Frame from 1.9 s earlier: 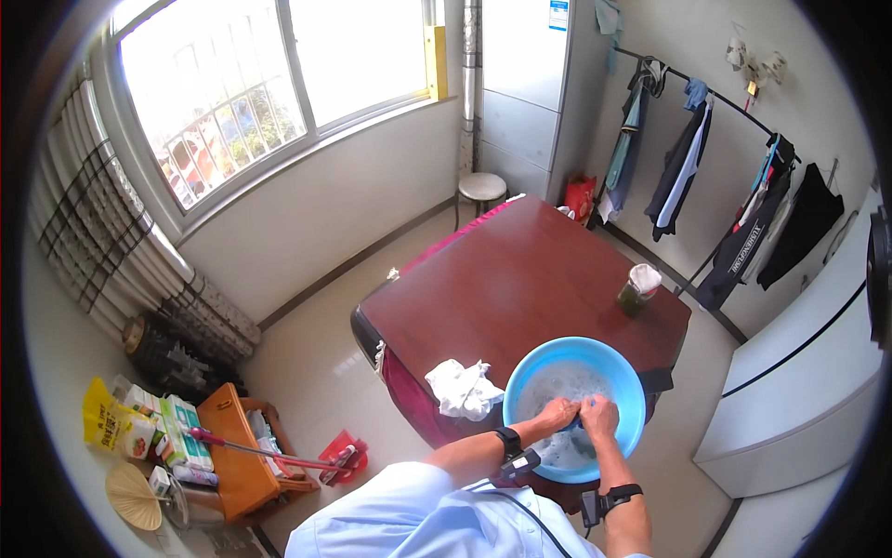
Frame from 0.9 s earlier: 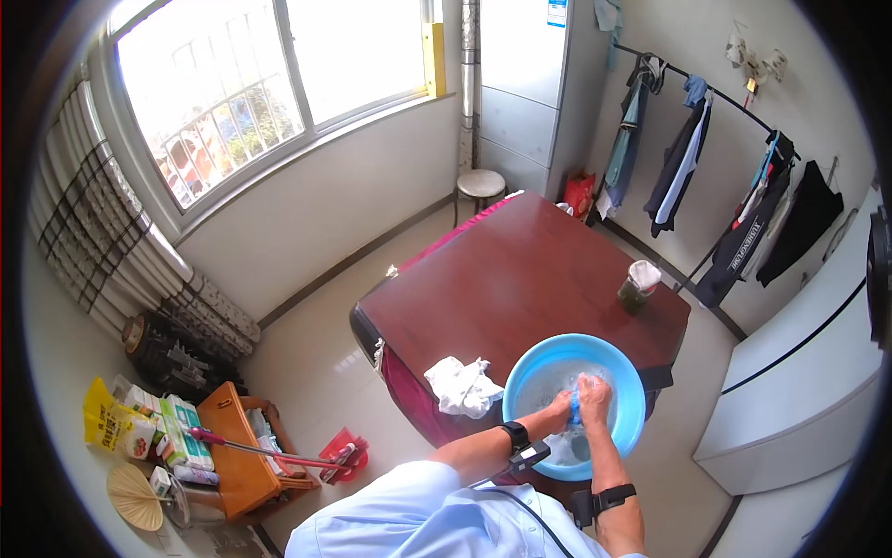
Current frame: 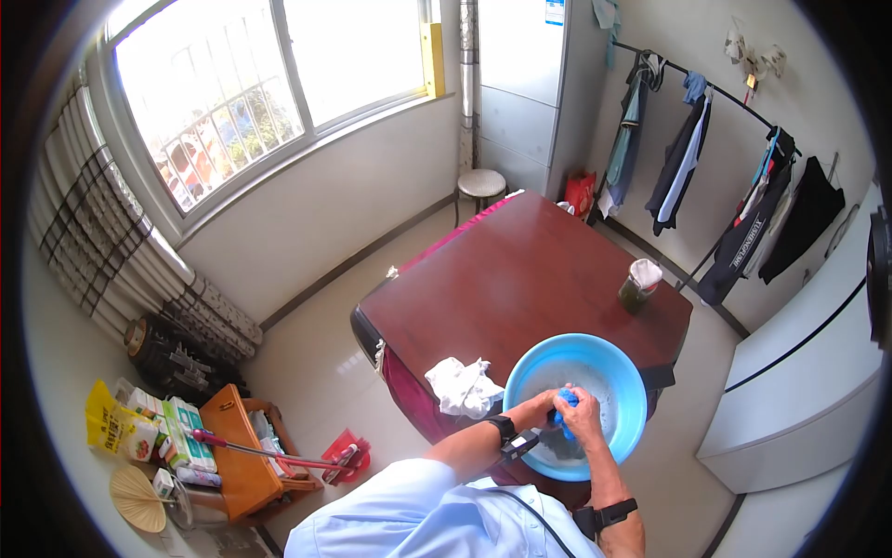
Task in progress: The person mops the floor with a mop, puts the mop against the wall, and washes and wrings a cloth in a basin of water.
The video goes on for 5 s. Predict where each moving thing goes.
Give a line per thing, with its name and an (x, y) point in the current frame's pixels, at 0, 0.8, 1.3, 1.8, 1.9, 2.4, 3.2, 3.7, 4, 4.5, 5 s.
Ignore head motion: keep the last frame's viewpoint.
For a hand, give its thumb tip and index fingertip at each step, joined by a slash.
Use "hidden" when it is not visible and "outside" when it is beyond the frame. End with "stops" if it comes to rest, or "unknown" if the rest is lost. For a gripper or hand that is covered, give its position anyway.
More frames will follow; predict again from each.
blue cloth: (564, 405) (573, 413) (569, 397) (583, 418) (577, 418) (562, 405) (576, 419) (560, 418) (573, 416) (589, 405) (576, 401)
left hand: (566, 403)/(569, 402) (568, 393)/(561, 406) (575, 400)/(579, 402) (583, 402)/(579, 411) (576, 393)/(570, 405) (566, 416)/(573, 393) (575, 394)/(568, 399) (579, 378)/(566, 377) (582, 379)/(582, 398) (581, 380)/(596, 405) (588, 409)/(588, 406)
right hand: (558, 399)/(565, 398) (591, 408)/(603, 410) (561, 391)/(570, 388) (593, 392)/(596, 400) (595, 402)/(601, 409) (557, 400)/(562, 399) (598, 417)/(605, 417) (570, 438)/(572, 432) (582, 418)/(582, 411) (610, 391)/(609, 392) (579, 435)/(590, 413)

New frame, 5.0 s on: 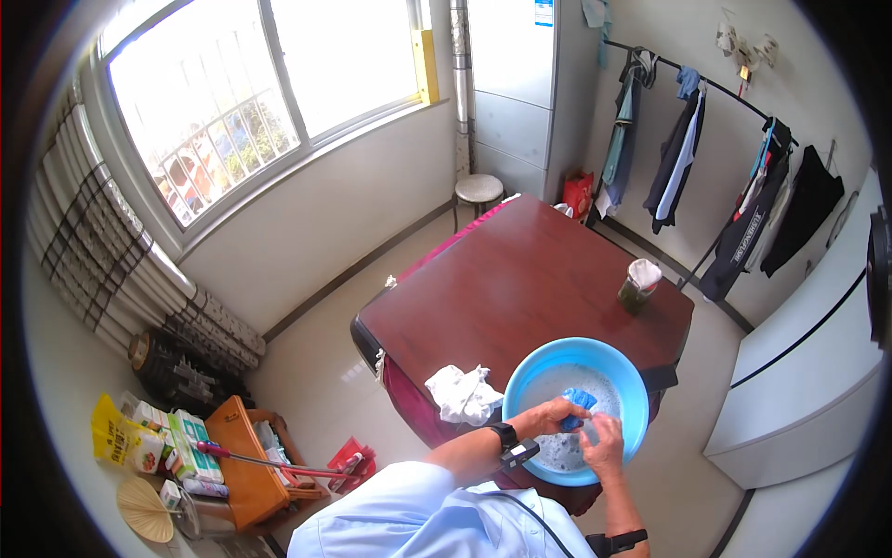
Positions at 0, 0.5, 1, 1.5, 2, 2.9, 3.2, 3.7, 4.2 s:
blue cloth: (576, 406) (578, 418) (579, 430) (581, 441) hidden hidden hidden (594, 423) (584, 407)
left hand: (588, 414)/(588, 410) (582, 441)/(584, 434) (578, 428)/(575, 426) (577, 432)/(573, 430) (578, 444)/(574, 439) (569, 434)/(565, 430) (566, 433)/(564, 424) (586, 420)/(588, 410) (583, 424)/(583, 410)
right hand: (580, 440)/(590, 418) (592, 422)/(593, 410) (583, 429)/(587, 425) (574, 446)/(578, 436) (583, 433)/(592, 427) (572, 443)/(574, 442) (566, 442)/(567, 446) (585, 431)/(581, 433) (602, 418)/(596, 404)

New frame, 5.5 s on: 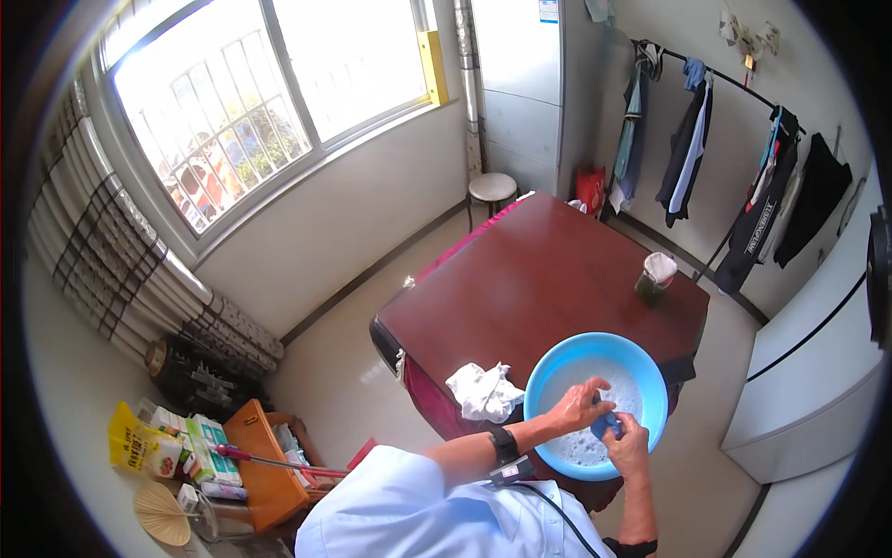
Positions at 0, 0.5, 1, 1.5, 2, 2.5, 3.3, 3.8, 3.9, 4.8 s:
blue cloth: (604, 421) (623, 418) (623, 406) (634, 416) (643, 416) (640, 421) (686, 400) (656, 405) stops
left hand: (611, 404)/(605, 386) (619, 426)/(614, 432) (619, 377)/(631, 375) (607, 382)/(624, 394) (616, 406)/(616, 406) (672, 418)/(655, 418) (694, 434)/(710, 433) (656, 378)/(690, 394) (662, 376)/(691, 390) (638, 364)/(633, 328)
right hand: (610, 431)/(616, 417) (637, 412)/(646, 403) (638, 413)/(644, 402) (690, 412)/(696, 404) (701, 416)/(705, 412) (655, 427)/(651, 430) (664, 379)/(695, 367) (643, 378)/(679, 359) (641, 379)/(672, 359) (650, 369)/(647, 363)

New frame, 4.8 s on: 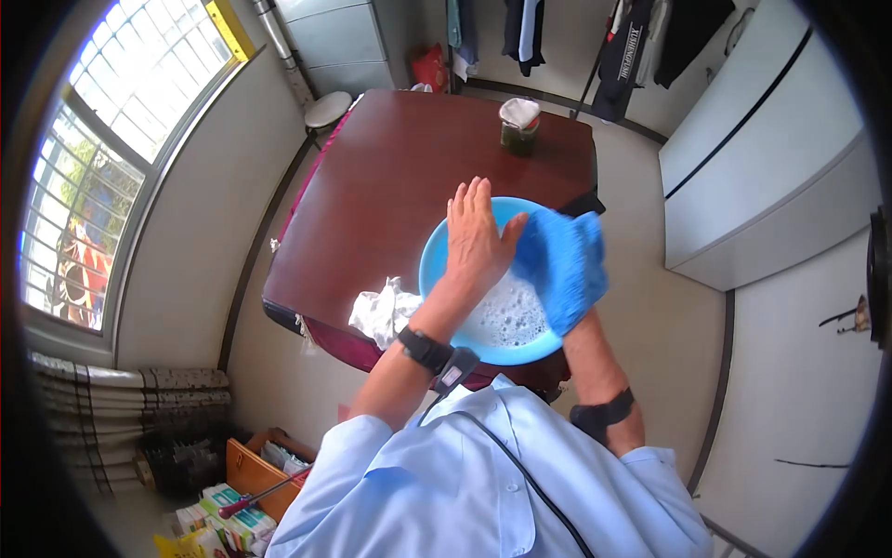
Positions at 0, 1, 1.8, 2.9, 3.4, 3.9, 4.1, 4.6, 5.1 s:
blue cloth: (560, 262) (503, 259) (504, 270) (490, 227) (560, 265) (643, 417) (600, 501) outside outside
left hand: (520, 222)/(494, 185) (501, 241)/(499, 212) (497, 221)/(517, 198) (477, 216)/(498, 205) (571, 269)/(569, 246) (636, 430)/(645, 409) (560, 509)/(617, 496) outside outside
right hand: (536, 223)/(532, 217) (485, 248)/(484, 204) (568, 189)/(515, 152) (565, 219)/(595, 164) (552, 299)/(582, 261) (607, 451)/(614, 432) (618, 484)/(619, 460) outside outside

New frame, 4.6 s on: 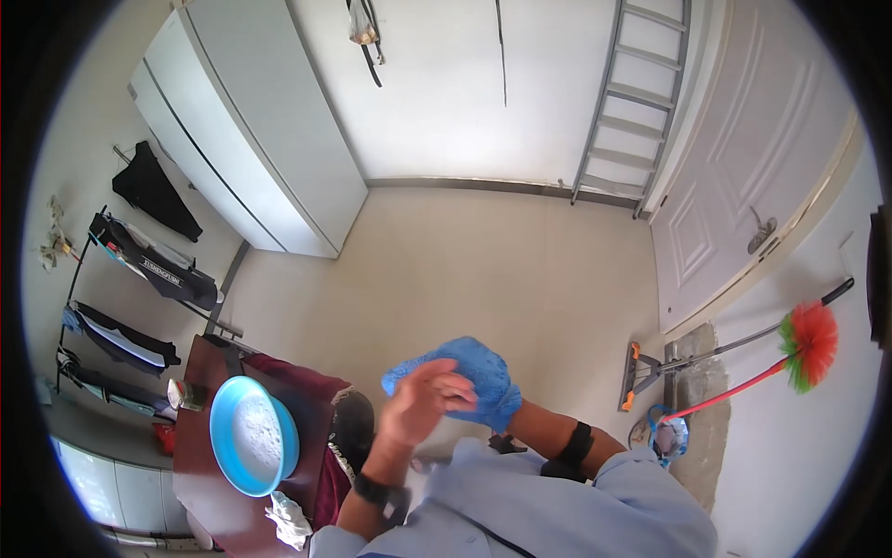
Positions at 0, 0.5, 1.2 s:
blue cloth: (471, 377) (537, 325) (561, 221)
left hand: (412, 387)/(449, 363) (506, 319)/(520, 326) (405, 339)/(406, 343)
right hand: (438, 380)/(436, 372) (505, 313)/(501, 316) (546, 225)/(546, 225)

